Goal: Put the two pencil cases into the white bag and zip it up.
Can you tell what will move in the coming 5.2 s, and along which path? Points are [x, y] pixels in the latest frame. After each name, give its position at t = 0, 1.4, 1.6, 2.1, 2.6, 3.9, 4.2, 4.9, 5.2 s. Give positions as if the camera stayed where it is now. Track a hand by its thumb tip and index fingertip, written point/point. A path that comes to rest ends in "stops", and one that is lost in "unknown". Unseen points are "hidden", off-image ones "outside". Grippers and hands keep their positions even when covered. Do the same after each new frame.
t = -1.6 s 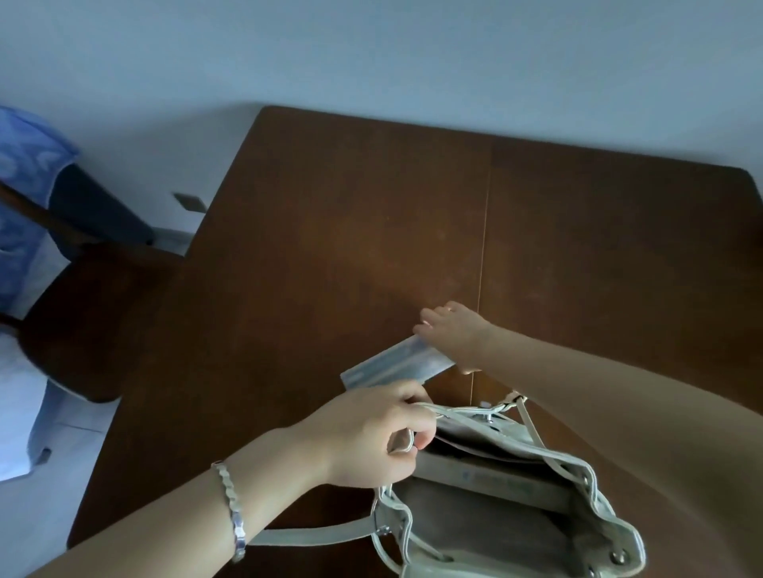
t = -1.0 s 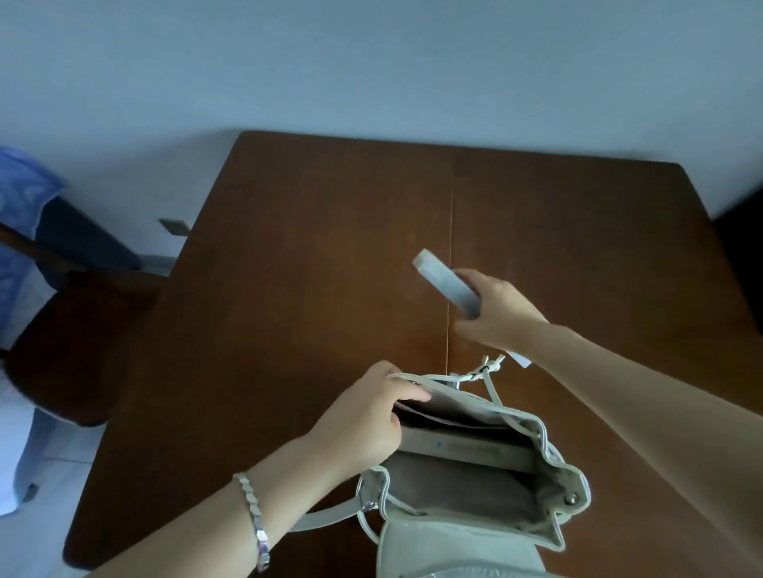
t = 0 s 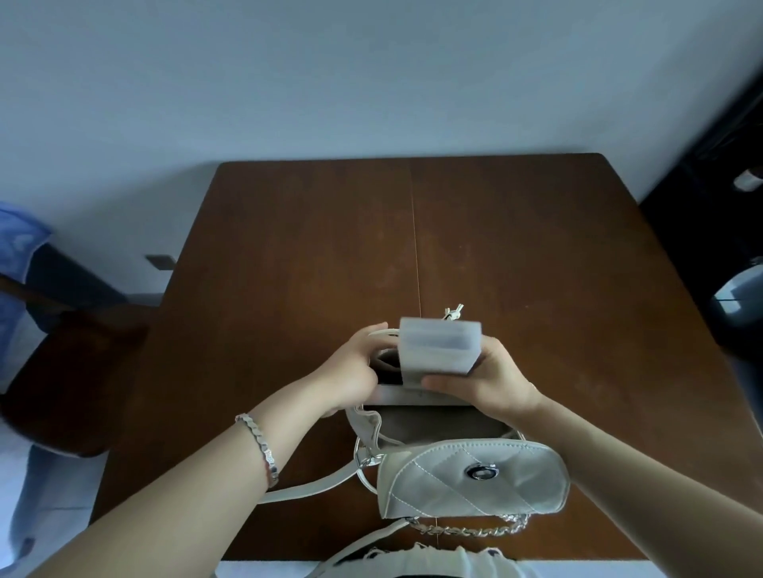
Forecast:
white quilted bag: [453, 447] [449, 446] [445, 453] [447, 443] [444, 449] hidden [441, 469] [408, 403] [409, 401]
translucent plastic pencil case: [438, 352] [398, 398] [393, 396] [405, 394] [402, 398] [432, 404] hidden hidden hidden
left hand: [354, 376]/[405, 342] [353, 391]/[408, 347] [356, 399]/[410, 351] [353, 390]/[404, 349] [353, 393]/[405, 357] unknown
right hand: [424, 383]/[422, 349] [417, 399]/[400, 376] [404, 399]/[395, 375] [443, 385]/[430, 369] [436, 406]/[406, 377] unknown

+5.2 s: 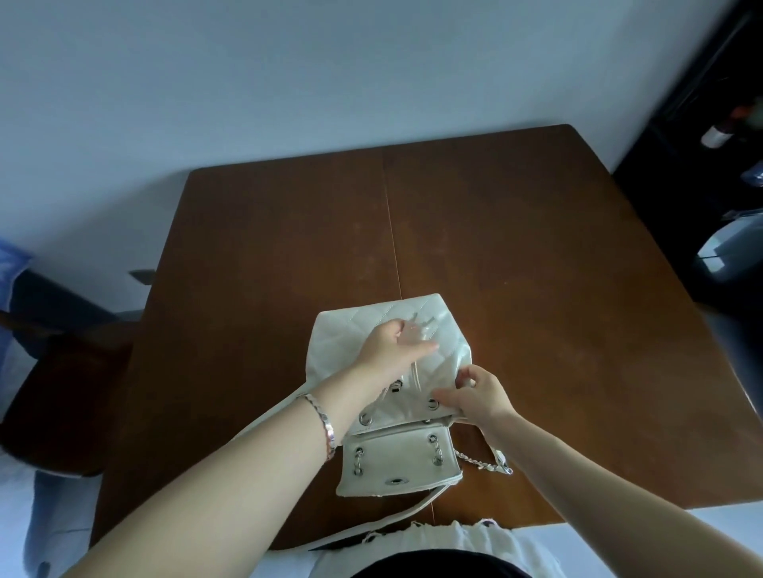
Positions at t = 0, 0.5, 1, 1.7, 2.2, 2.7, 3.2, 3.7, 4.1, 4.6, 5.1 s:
white quilted bag: [391, 384] [388, 385] [387, 395] [388, 394] [383, 397] [380, 385] [381, 387] [382, 393] [383, 390] [386, 388] [391, 405]
left hand: [437, 339]/[427, 334] [420, 355]/[422, 366] [436, 362]/[411, 347] [432, 334]/[402, 354] [414, 340]/[385, 371] [418, 393]/[389, 406] [389, 391]/[388, 391] [356, 385]/[365, 330] [375, 403]/[385, 394] [391, 381]/[397, 378] [396, 396]/[404, 410]
right hand: [432, 398]/[452, 389] [428, 401]/[432, 362] [373, 373]/[387, 374] [386, 397]/[391, 381] [364, 363]/[369, 394] [365, 410]/[370, 394] [383, 400]/[381, 403] [390, 382]/[402, 379] [370, 449]/[381, 429] [385, 402]/[375, 390] [399, 425]/[392, 410]

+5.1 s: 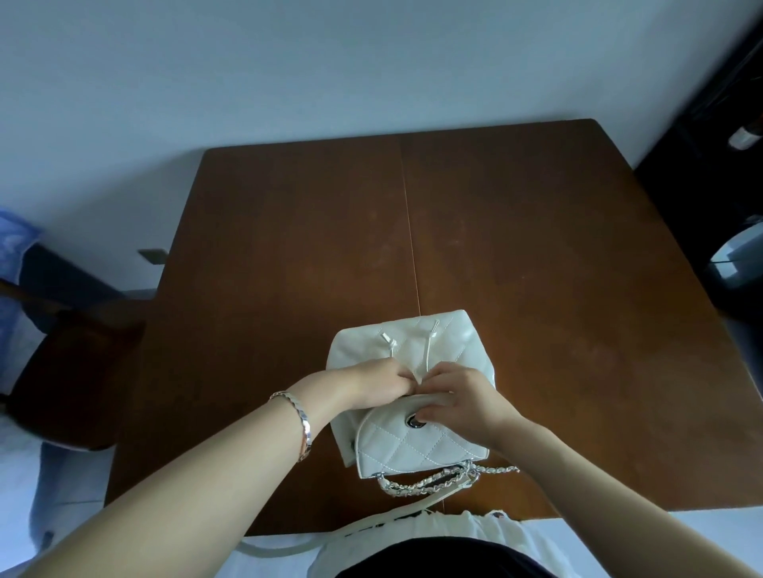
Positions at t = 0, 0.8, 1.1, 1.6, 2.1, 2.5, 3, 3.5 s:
white quilted bag: [409, 393] [408, 387] [408, 382] [408, 376] [411, 393] [421, 399] [442, 341] [549, 284]
left hand: [414, 384]/[420, 399] [414, 412]/[414, 386] [405, 397]/[415, 384] [413, 378]/[418, 363] [413, 354]/[411, 344] [404, 356]/[413, 356] [456, 310]/[467, 302] [497, 281]/[512, 273]
right hand: [417, 413]/[410, 398] [417, 391]/[427, 380] [415, 405]/[419, 402] [415, 391]/[422, 378] [420, 325]/[422, 327] [390, 339]/[433, 356] [440, 349]/[472, 305] [546, 300]/[587, 281]

